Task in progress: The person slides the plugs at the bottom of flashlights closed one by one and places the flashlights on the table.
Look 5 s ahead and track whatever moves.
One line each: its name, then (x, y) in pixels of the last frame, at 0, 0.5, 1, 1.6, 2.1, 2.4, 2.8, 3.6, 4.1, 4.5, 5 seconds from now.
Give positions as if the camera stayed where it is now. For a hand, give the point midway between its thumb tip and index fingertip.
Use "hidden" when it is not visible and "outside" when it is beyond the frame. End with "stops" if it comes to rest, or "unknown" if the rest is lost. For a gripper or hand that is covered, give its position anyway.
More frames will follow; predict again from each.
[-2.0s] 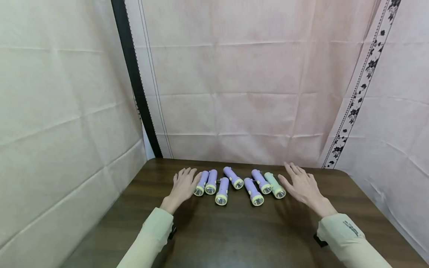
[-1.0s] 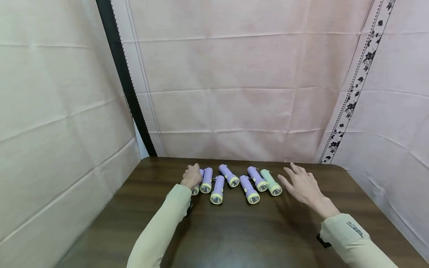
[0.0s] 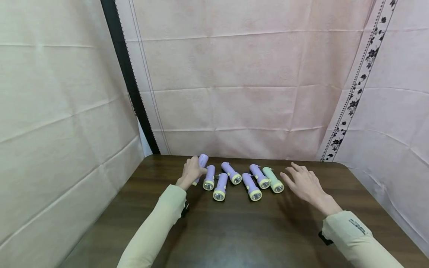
purple flashlight: (200, 168) (208, 166) (214, 170) (223, 174) (226, 176) (228, 177) (231, 179) (205, 194) (199, 208) stops
left hand: (201, 167) (209, 163) (218, 167) (227, 172) (232, 175) (233, 176) (237, 178) (209, 187) (203, 199) (204, 198) (211, 170)
right hand: (282, 171) (279, 170) (262, 171) (247, 175) (242, 176) (242, 176) (241, 176) (249, 176) (253, 179) (255, 180) (260, 181)

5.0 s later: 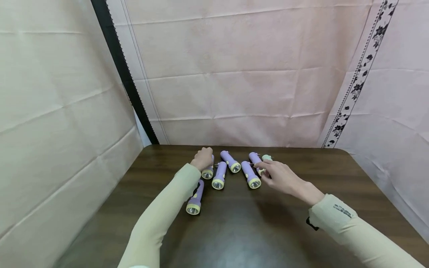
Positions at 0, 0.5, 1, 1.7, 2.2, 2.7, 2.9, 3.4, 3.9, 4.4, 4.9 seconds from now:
purple flashlight: (208, 167) (209, 165) (208, 160) (218, 161) (225, 166) (229, 168) (230, 169) (229, 171) (209, 200) stops
left hand: (209, 160) (213, 163) (210, 158) (221, 160) (227, 166) (232, 169) (234, 171) (233, 170) (214, 183) stops
right hand: (257, 171) (266, 175) (265, 170) (261, 158) (252, 161) (247, 165) (246, 166) (244, 165) (245, 163) (248, 165) (250, 166)

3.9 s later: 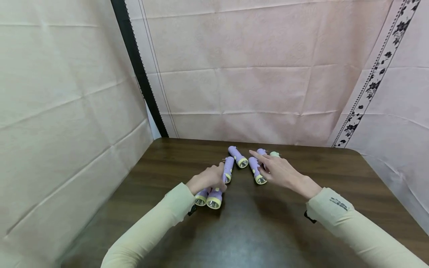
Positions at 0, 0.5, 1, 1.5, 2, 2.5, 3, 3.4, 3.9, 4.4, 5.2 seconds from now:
purple flashlight: (228, 170) (228, 170) (228, 170) (228, 170) (230, 165) (229, 163) (232, 150) (235, 151) (236, 156) (239, 160) (242, 163)
left hand: (222, 177) (221, 177) (221, 180) (224, 176) (232, 159) (230, 158) (232, 145) (235, 149) (239, 155) (244, 159) (248, 161)
right hand: (252, 160) (256, 162) (257, 163) (260, 164) (262, 163) (265, 165) (265, 157) (261, 154) (258, 155) (256, 158) (257, 159)

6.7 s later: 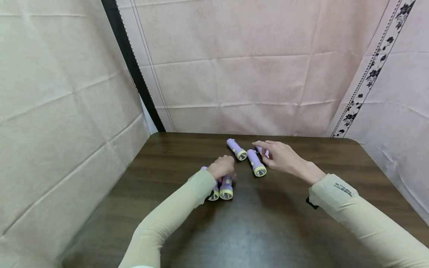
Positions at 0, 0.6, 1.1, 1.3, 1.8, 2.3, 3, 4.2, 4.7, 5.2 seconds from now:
purple flashlight: (237, 150) (237, 150) (239, 152) (238, 150) (235, 138) (237, 141) (243, 145) (243, 153) (239, 177) (240, 187)
left hand: (231, 174) (235, 142) (234, 143) (234, 143) (233, 137) (238, 140) (244, 146) (245, 150) (242, 164) (244, 177)
right hand: (257, 149) (267, 151) (273, 155) (273, 155) (269, 150) (263, 147) (257, 148) (259, 148) (259, 151) (263, 154)

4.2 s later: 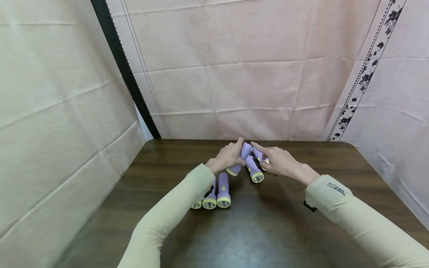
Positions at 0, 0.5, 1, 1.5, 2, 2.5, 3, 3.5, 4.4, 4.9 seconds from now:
purple flashlight: (240, 159) (236, 183) (238, 193) stops
purple flashlight: (254, 169) (254, 169) (254, 169) (254, 169) (252, 170) (248, 151) (247, 151) (249, 151) (249, 158) (250, 175)
left hand: (242, 155) (240, 169) (242, 182) (250, 161) (251, 160) (252, 146) (251, 147) (252, 148) (255, 152) (255, 158)
right hand: (255, 152) (256, 156) (260, 159) (268, 160) (274, 161) (273, 150) (265, 153) (263, 154) (261, 155) (266, 151)

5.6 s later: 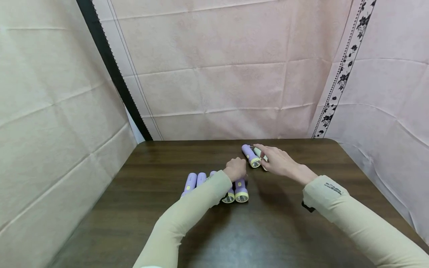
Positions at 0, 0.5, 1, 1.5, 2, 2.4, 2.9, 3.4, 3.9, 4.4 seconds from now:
purple flashlight: (251, 156) (251, 156) (253, 158) (248, 151) (242, 143) (238, 146) (240, 147) (240, 150) (242, 152) (245, 158)
left hand: (244, 173) (248, 161) (248, 147) (248, 146) (244, 140) (239, 145) (241, 146) (243, 148) (245, 150) (248, 147)
right hand: (256, 153) (262, 153) (270, 158) (272, 159) (269, 149) (261, 152) (255, 152) (255, 154) (253, 152) (259, 145)

